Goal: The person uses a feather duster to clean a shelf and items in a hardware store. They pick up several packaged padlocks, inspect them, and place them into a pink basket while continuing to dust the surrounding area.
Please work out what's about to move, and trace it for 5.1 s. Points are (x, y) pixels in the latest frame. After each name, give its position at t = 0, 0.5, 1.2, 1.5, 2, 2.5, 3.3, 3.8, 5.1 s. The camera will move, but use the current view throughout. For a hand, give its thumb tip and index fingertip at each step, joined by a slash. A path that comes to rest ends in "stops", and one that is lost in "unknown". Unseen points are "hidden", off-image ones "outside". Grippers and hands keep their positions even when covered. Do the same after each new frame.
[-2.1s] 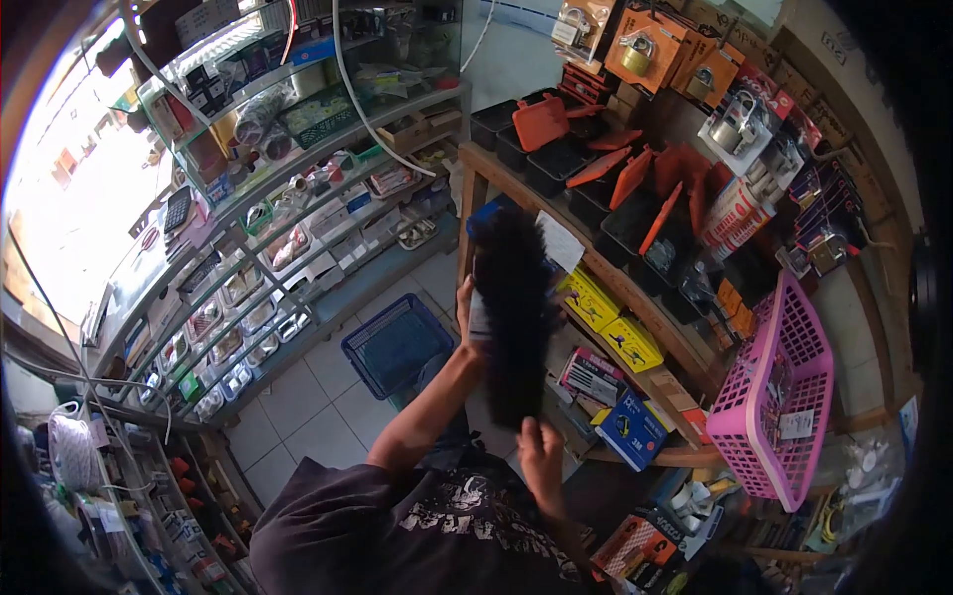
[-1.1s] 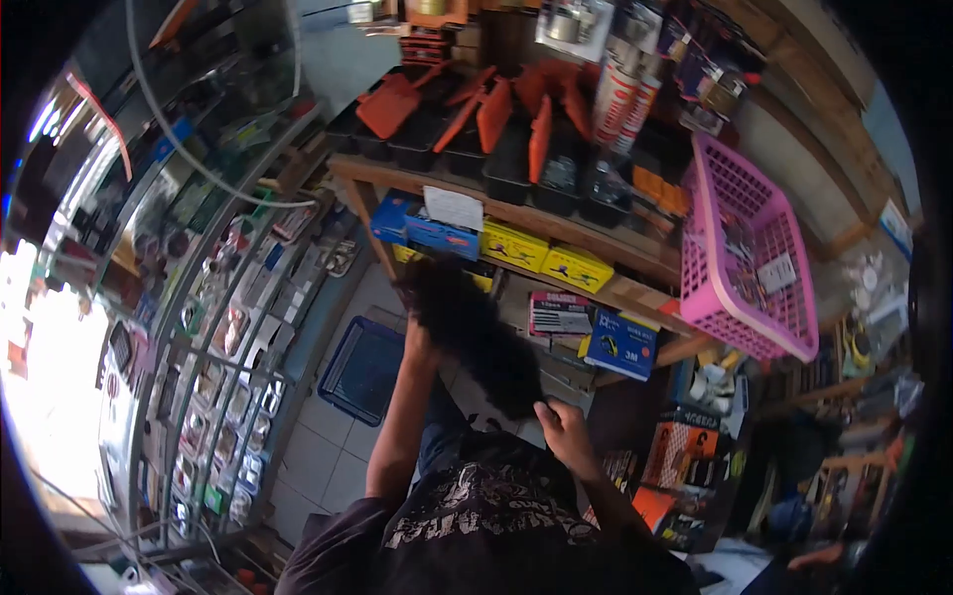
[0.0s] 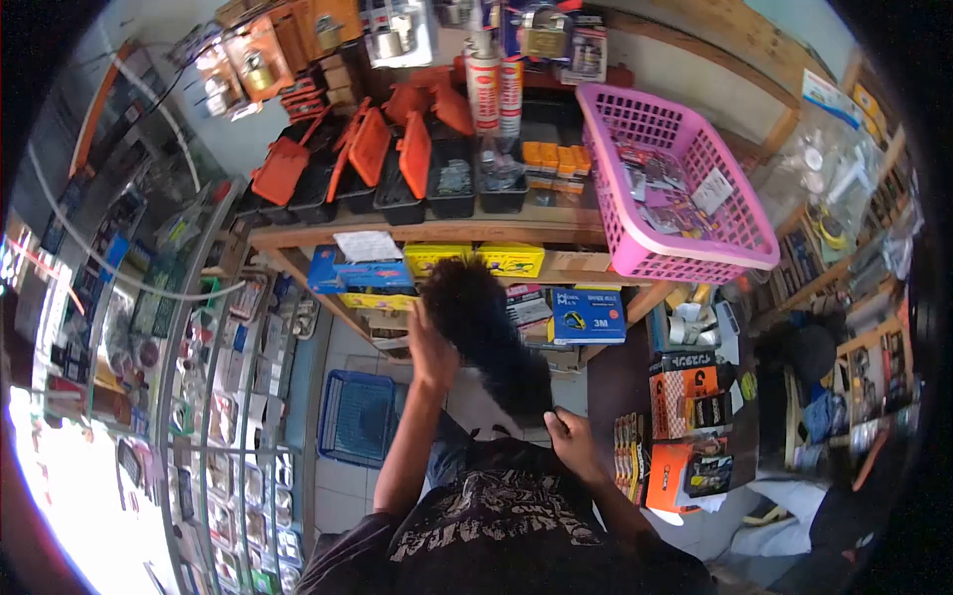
black feather duster: (488, 339) (614, 321) (674, 180) (704, 193) (704, 193) (704, 193) (704, 193) (704, 193) (693, 186)
HONA padlock in red and white pack: (395, 288) (428, 275) (407, 163) (464, 22) (448, 2) (446, 26) (450, 4) stops
HONA padlock in red and white pack: hidden (645, 169) (645, 169) (645, 169) (645, 169) (645, 169) (645, 169) (636, 169) (507, 244)
left hand: (410, 301)/(448, 277) (391, 270)/(427, 245) (388, 163)/(393, 141) (439, 12)/(447, 4) outside (424, 11)/(414, 9) (435, 60)/(422, 32) (625, 165)/(626, 147) (465, 208)/(534, 209)
right hand: (545, 413)/(556, 427) (695, 401)/(697, 414) (674, 161)/(681, 155) (466, 83)/(460, 87) (467, 19)/(456, 48) (454, 40)/(444, 51) (463, 107)/(461, 111) (649, 167)/(662, 179) (738, 230)/(747, 220)

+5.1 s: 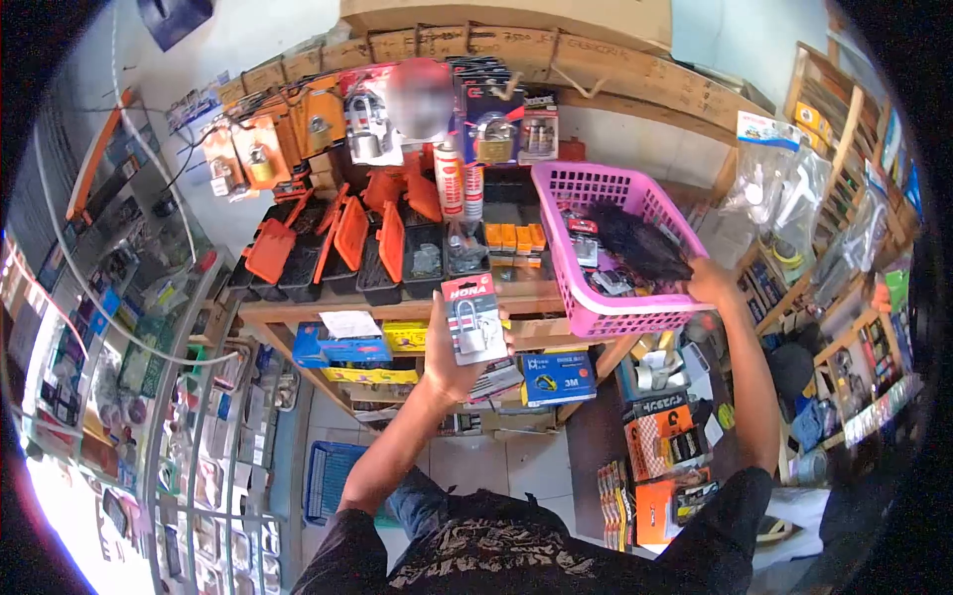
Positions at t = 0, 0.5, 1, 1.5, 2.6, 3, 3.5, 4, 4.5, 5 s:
black feather duster: (640, 245) (542, 366) (458, 350) (421, 355) (389, 409) (411, 385) (402, 390) (427, 371) (419, 369) (419, 387)
HONA padlock in red and white pack: (474, 320) (433, 358) hidden hidden (364, 360) (347, 378) (353, 370) (357, 364) (362, 367) (361, 374)
left hand: (436, 291)/(495, 288) (395, 335)/(448, 319) (361, 344)/(406, 344) (344, 364)/(392, 348) (369, 377)/(373, 352) (328, 356)/(347, 331) (372, 350)/(367, 335) (355, 357)/(363, 345) (329, 355)/(361, 330) (331, 359)/(366, 334)
right hand: (685, 277)/(693, 266) (673, 400)/(679, 397) (558, 398)/(573, 405) (494, 422)/(506, 433) (474, 450)/(495, 459) (482, 449)/(496, 461) (477, 447)/(490, 456) (489, 438)/(499, 451) (475, 435)/(495, 445) (482, 440)/(501, 453)

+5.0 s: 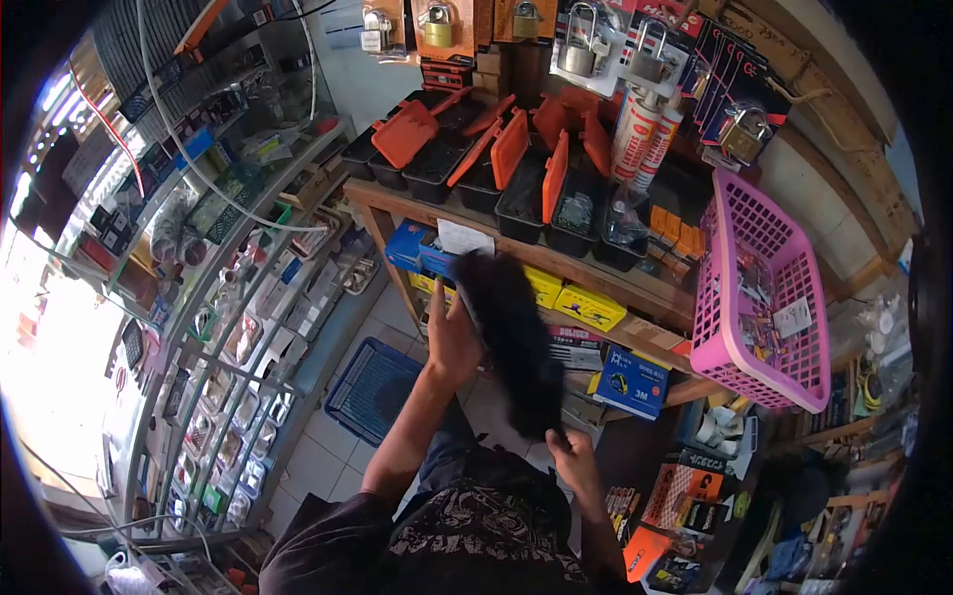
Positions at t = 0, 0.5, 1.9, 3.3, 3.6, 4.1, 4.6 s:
black feather duster: (514, 342) (611, 363) (776, 298) stops
HONA padlock in red and white pack: (468, 309) (485, 313) (662, 165) (656, 60) stops
HONA padlock in red and white pack: hidden hidden hidden hidden (776, 282) (729, 266) (783, 256)
left hand: (438, 278)/(488, 265) (437, 285)/(487, 276) (630, 201)/(610, 131) (631, 68)/(610, 63) (584, 173)/(576, 164) (608, 266)/(609, 252) (632, 306)/(638, 300)
right hand: (552, 427)/(560, 445) (672, 466)/(672, 478) (663, 236)/(644, 194) (657, 83)/(642, 89) (701, 233)/(692, 231) (715, 276)/(730, 279) (770, 282)/(768, 266)

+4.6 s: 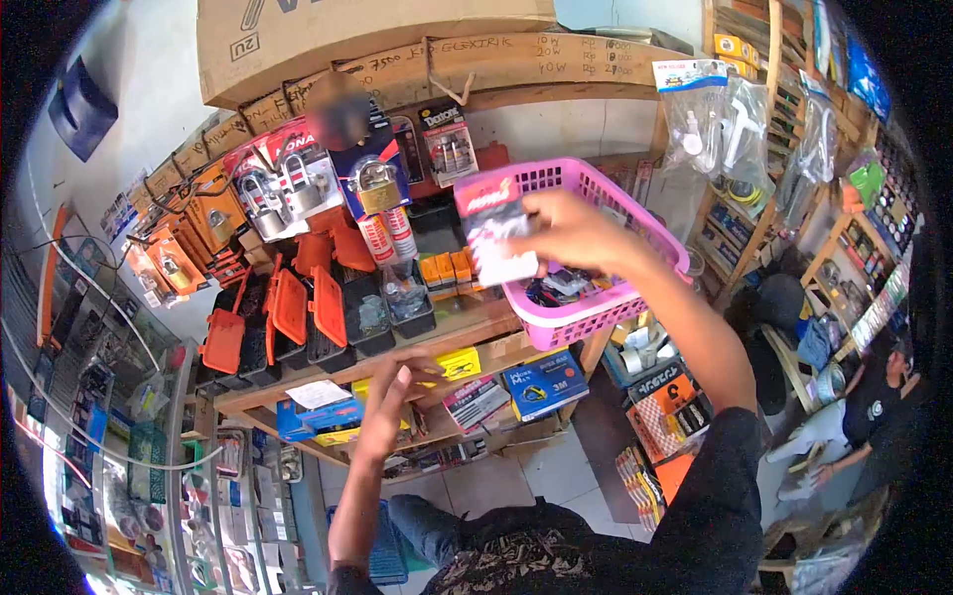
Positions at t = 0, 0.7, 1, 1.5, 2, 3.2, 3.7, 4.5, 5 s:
black feather duster: (577, 234) (578, 236) (615, 228) (471, 405) (429, 427) (396, 441) (386, 476) (398, 475) (428, 430)
HONA padlock in red and white pack: (496, 228) (446, 400) (425, 400) (420, 446) (401, 468) (338, 449) (321, 444) (308, 452) (346, 457)
left hand: (413, 370)/(428, 355) (405, 382)/(467, 380) (372, 389)/(452, 384) (369, 417)/(422, 391) (345, 456)/(393, 424) (315, 445)/(342, 415) (326, 455)/(344, 427) (305, 452)/(314, 425) (331, 445)/(341, 431)
right hand: (505, 255)/(500, 243) (642, 264)/(650, 252) (737, 312)/(737, 298) (610, 415)/(610, 413) (560, 427)/(562, 428) (497, 489)/(499, 493) (487, 517)/(492, 518) (508, 511)/(504, 504) (520, 495)/(519, 492)

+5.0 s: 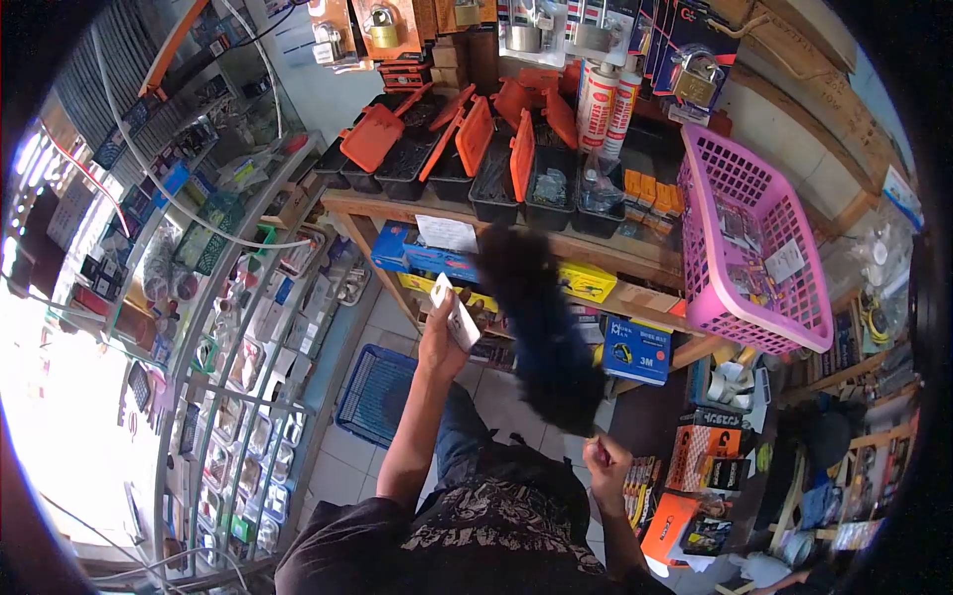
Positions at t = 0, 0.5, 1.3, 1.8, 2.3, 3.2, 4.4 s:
black feather duster: (543, 330) (526, 339) (554, 327) (785, 250) (767, 244) stops
HONA padlock in red and white pack: (454, 312) (468, 308) (499, 301) (516, 314) (526, 300) (639, 88) (593, 19)
left hand: (441, 293)/(457, 283) (418, 289)/(462, 262) (446, 279)/(481, 263) (506, 297)/(523, 299) (505, 258)/(536, 256) (626, 138)/(613, 138) (587, 34)/(579, 54)
right hand: (586, 445)/(584, 441) (578, 441)/(579, 438) (645, 432)/(645, 435) (823, 326)/(830, 317) (685, 295)/(689, 266) (670, 143)/(648, 141) (623, 86)/(600, 84)

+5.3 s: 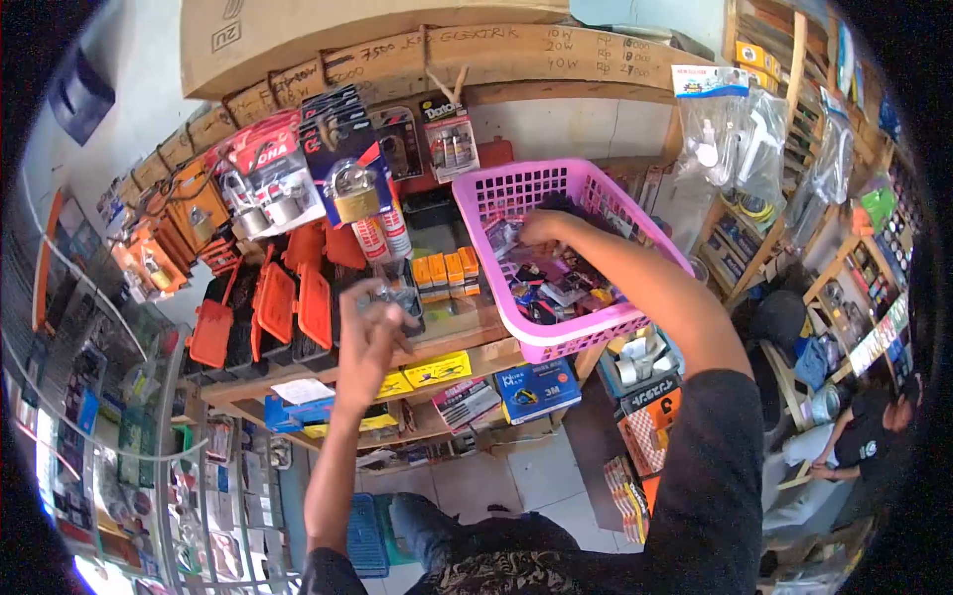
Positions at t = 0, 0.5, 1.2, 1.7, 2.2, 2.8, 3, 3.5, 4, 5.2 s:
black feather duster: (588, 226) (588, 226) (588, 226) (587, 233) (587, 284) (417, 404) (403, 395) (393, 385) (388, 429) (378, 447)
HONA padlock in red and white pack: (505, 235) (506, 237) (466, 342) (383, 405) (348, 427) (355, 476) (336, 470) (315, 469) hidden (258, 455)
left hand: (395, 307)/(380, 285) (435, 325)/(433, 306) (459, 361)/(475, 342) (356, 406)/(399, 389) (315, 431)/(358, 416) (297, 464)/(344, 431) (266, 470)/(314, 435) (247, 473)/(302, 434) (236, 470)/(280, 431) (247, 467)/(256, 430)
right hand: (515, 243)/(528, 246) (495, 231)/(495, 227) (501, 377)/(493, 351) (631, 275)/(633, 250) (705, 387)/(694, 362) (539, 439)/(532, 426) (515, 432)/(515, 422) (506, 425)/(502, 412) (496, 445)/(503, 440) (489, 471)/(496, 473)

